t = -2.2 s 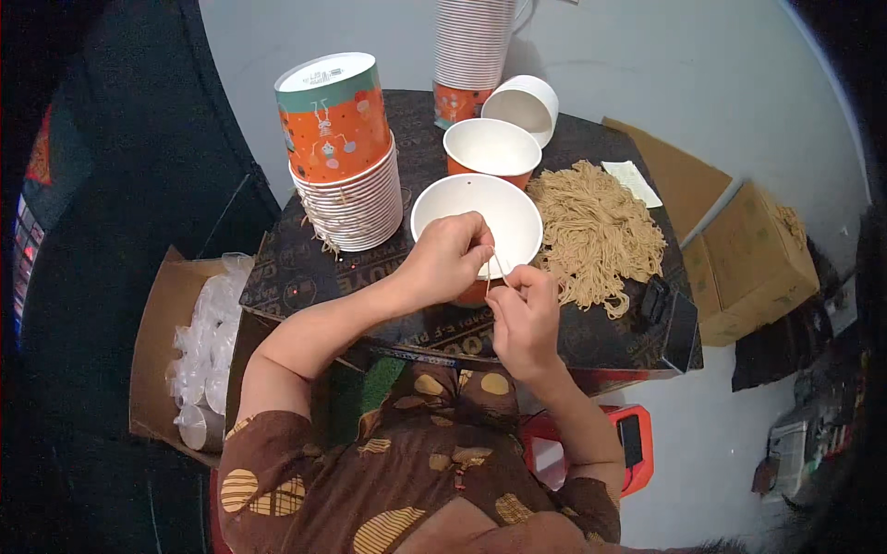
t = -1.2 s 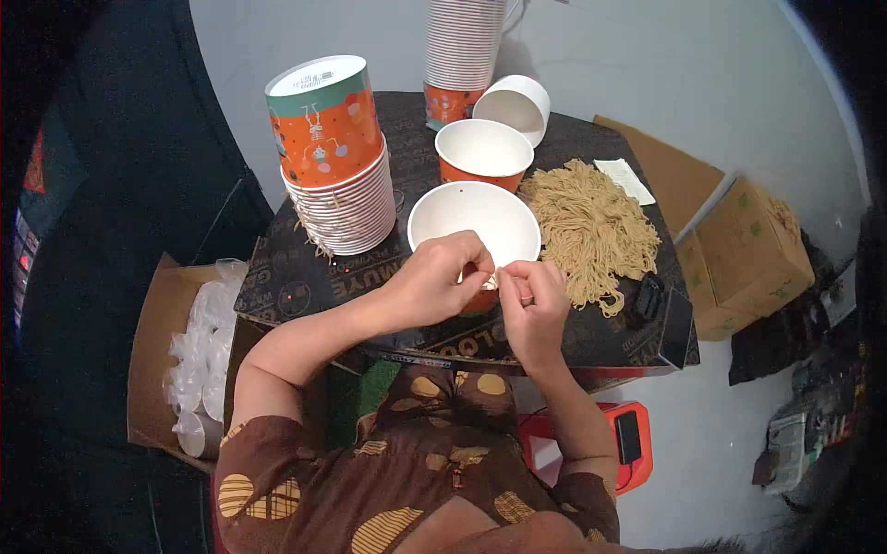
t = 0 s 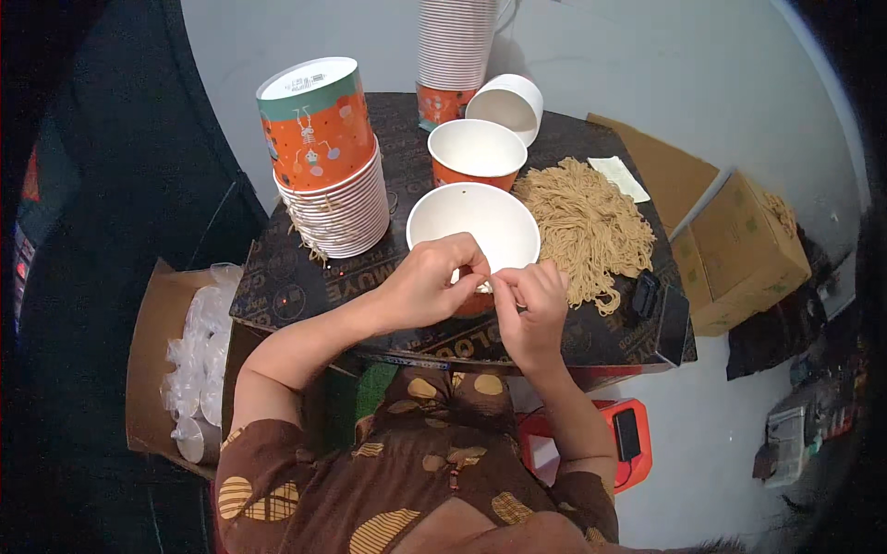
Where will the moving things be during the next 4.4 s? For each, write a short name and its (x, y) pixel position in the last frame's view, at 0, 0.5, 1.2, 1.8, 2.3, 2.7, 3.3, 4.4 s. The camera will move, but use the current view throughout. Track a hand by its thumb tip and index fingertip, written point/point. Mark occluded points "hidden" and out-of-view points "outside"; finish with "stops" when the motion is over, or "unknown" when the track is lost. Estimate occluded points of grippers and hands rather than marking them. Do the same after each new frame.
orange Halloween paper bucket: (473, 248) (470, 245) (468, 243) (479, 279) (501, 269) (505, 268) (439, 263) (430, 243)
piece of tan twine: (489, 281) (488, 280) (485, 297) (483, 350) (528, 325) (549, 291) (516, 246) (497, 251)
left hand: (477, 278)/(477, 275) (478, 277)/(477, 271) (474, 273)/(467, 268) (445, 279)/(421, 272) (480, 349)/(487, 323) (482, 315)/(458, 294) (408, 280)/(378, 264) (478, 314)/(469, 314)
right hand: (493, 282)/(500, 281) (489, 287)/(494, 286) (499, 309)/(499, 311) (521, 378)/(516, 383) (619, 380)/(588, 380) (676, 377)/(630, 376) (637, 264)/(629, 242) (484, 319)/(487, 307)

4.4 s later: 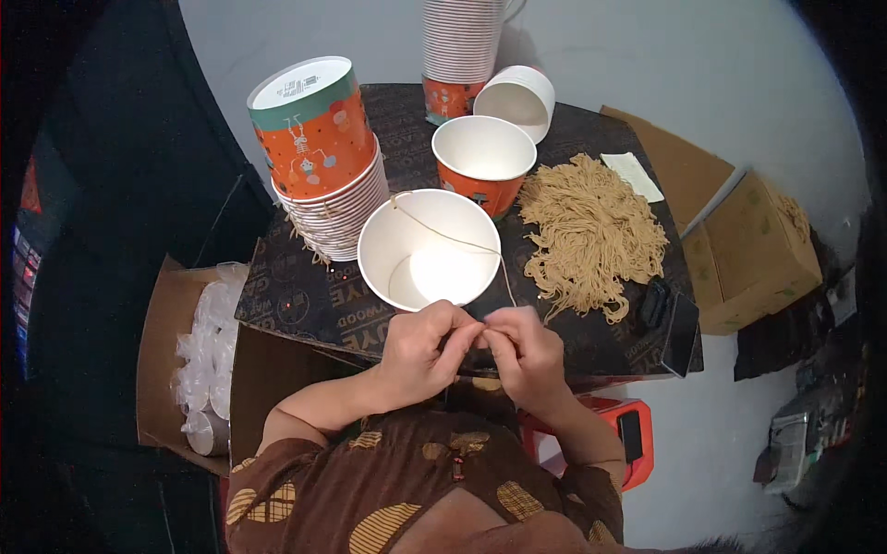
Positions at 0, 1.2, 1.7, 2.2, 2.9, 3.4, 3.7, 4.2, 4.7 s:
piece of tan twine: (500, 263) (494, 261) (490, 255) (490, 256) (485, 253) (481, 264) (474, 266) (481, 269) (484, 275)
left hand: (479, 329)/(469, 328) (399, 243)/(394, 246) (447, 289)/(460, 283) (447, 290)/(438, 290) (468, 289)/(462, 290) (480, 301)/(479, 299) (480, 297)/(476, 297) stops
right hand: (485, 332)/(488, 320) (477, 319)/(480, 317) (469, 306)/(475, 304) (474, 316)/(478, 311) (474, 320)/(478, 314) (496, 282)/(489, 266) (505, 257)/(505, 245) (492, 294)/(497, 286) (485, 311)/(490, 302)

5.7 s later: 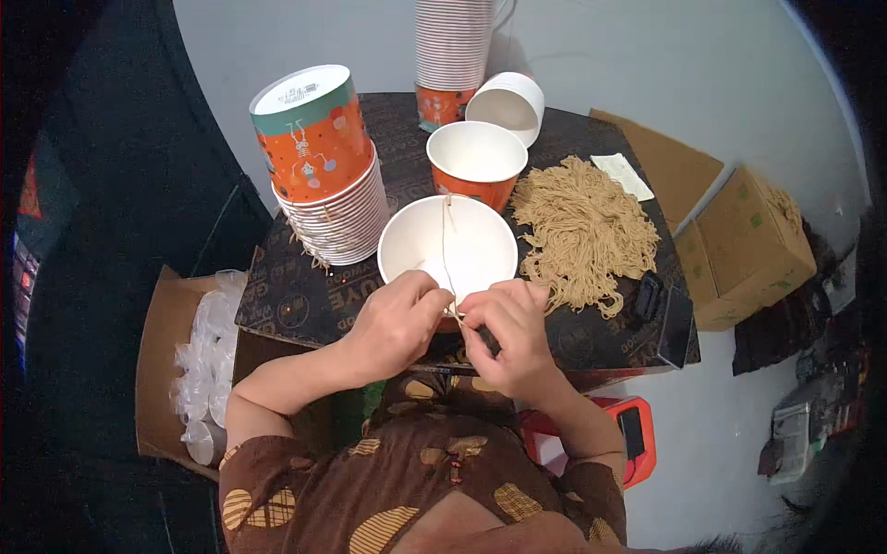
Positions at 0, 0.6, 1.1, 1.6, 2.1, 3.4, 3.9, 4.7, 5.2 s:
piece of tan twine: (445, 263) (448, 262) (447, 263) (442, 260) (466, 261) (463, 255) (463, 256) (472, 257) (506, 252)
left hand: (438, 312)/(446, 294) (440, 314)/(448, 300) (441, 316)/(443, 309) (447, 308)/(449, 297) (450, 296)/(449, 293) (450, 310)/(450, 304) (453, 307)/(449, 302) (456, 308)/(453, 301) (436, 310)/(441, 298)
right hand: (470, 331)/(472, 323) (463, 305)/(454, 291) (477, 295)/(478, 288) (470, 322)/(481, 300) (499, 283)/(499, 277) (469, 296)/(477, 290) (467, 311)/(470, 304) (477, 308)/(480, 306) (512, 295)/(516, 292)

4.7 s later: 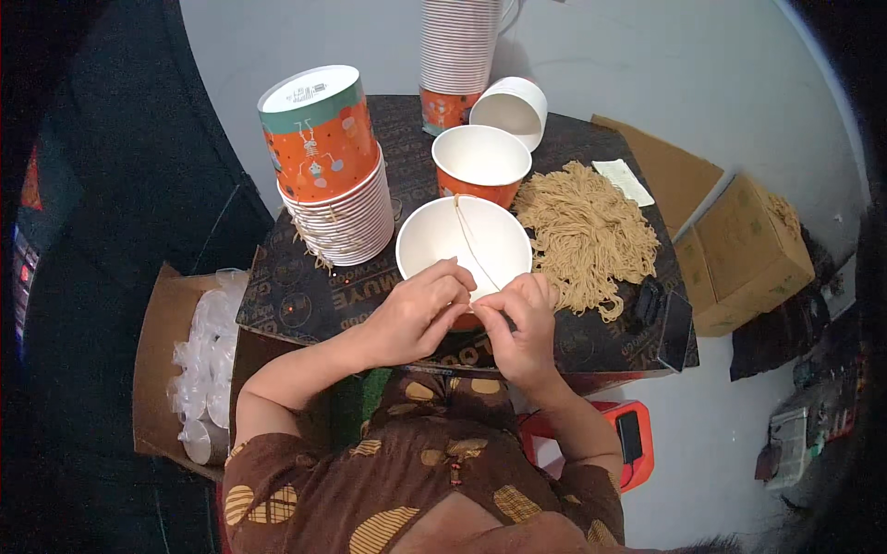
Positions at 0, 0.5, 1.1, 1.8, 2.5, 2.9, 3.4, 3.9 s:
orange Halloween paper bucket: (463, 260) (463, 258) (443, 313) (250, 41) (319, 94) (314, 125) stops
orange Halloween paper bucket: (480, 170) (480, 170) (480, 170) (480, 170) (480, 170) (480, 170) (478, 180) (468, 208)
piece of tan twine: (477, 258) (511, 254) (461, 268) hidden hidden hidden hidden hidden
left hand: (461, 309)/(458, 301) (440, 310)/(446, 298) (366, 321)/(365, 312) (243, 106)/(251, 105) (357, 150)/(377, 148) (367, 122)/(376, 94) (454, 186)/(458, 183) (452, 228)/(457, 223)
right hand: (481, 309)/(484, 307) (516, 296)/(520, 293) (567, 301)/(571, 275) (609, 325)/(604, 318) (602, 329)/(598, 324) (602, 329)/(596, 324) (598, 330)/(598, 325) (564, 306)/(562, 302)

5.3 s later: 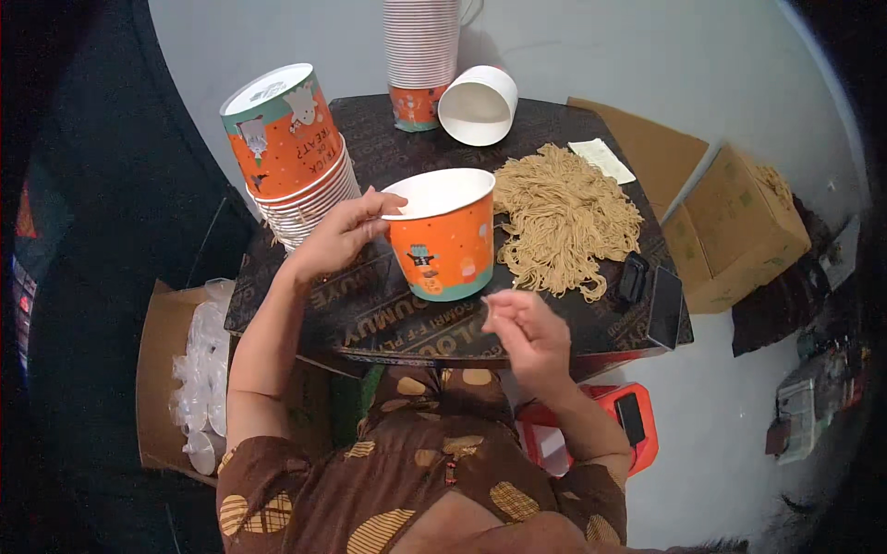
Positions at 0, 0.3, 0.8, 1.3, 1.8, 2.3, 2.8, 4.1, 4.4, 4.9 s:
orange Halloween paper bucket: (441, 234) (434, 250) (421, 253) (423, 251) (436, 257) (437, 261) (434, 264) (433, 264) (434, 262) (440, 261)
piece of tan twine: (489, 307) (501, 297) (464, 317) (486, 298) (484, 287) (483, 294) (477, 298) (482, 303) (488, 305) (478, 274)
left hand: (384, 223)/(399, 214) (371, 236)/(382, 230) (355, 270)/(392, 256) (415, 285)/(419, 278) (417, 294)/(424, 287) (421, 301)/(427, 296) (432, 313)/(443, 296) (485, 292)/(478, 301) (486, 303)/(485, 301) (492, 300)/(487, 296)
right hand: (495, 318)/(490, 303) (517, 299)/(513, 294) (474, 317)/(477, 312) (491, 304)/(493, 306) (486, 295)/(493, 294) (489, 299)/(493, 300) (485, 301)/(487, 300) (477, 320)/(481, 315) (488, 317)/(493, 311) (489, 277)/(485, 271)

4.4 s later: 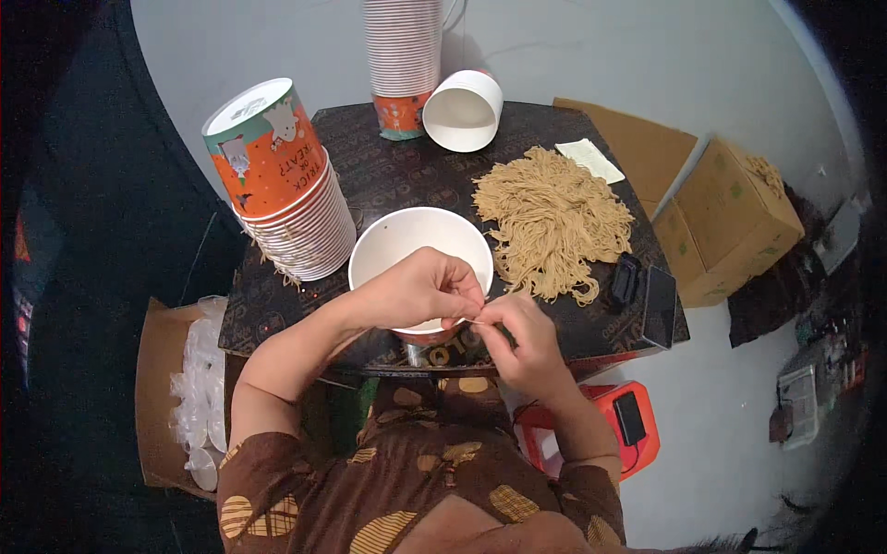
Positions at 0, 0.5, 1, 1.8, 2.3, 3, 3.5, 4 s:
orange Halloween paper bucket: (421, 274) (428, 273) (425, 272) (426, 271) (422, 271) (434, 256) stops
piece of tan twine: (478, 316) (467, 285) (489, 267) (491, 273) (485, 282) (476, 276) (470, 279) (465, 278)
left hand: (476, 314)/(475, 311) (482, 310)/(477, 306) (461, 309)/(466, 306) (467, 296)/(467, 292) (463, 306)/(461, 298) (448, 291)/(452, 280) (447, 291)/(448, 283) (444, 268)/(438, 270)
right hand: (479, 327)/(483, 321) (477, 287)/(473, 282) (499, 295)/(494, 281) (478, 305)/(485, 297) (487, 290)/(482, 279) (477, 285)/(465, 275) (468, 291)/(470, 287) (468, 318)/(466, 304)

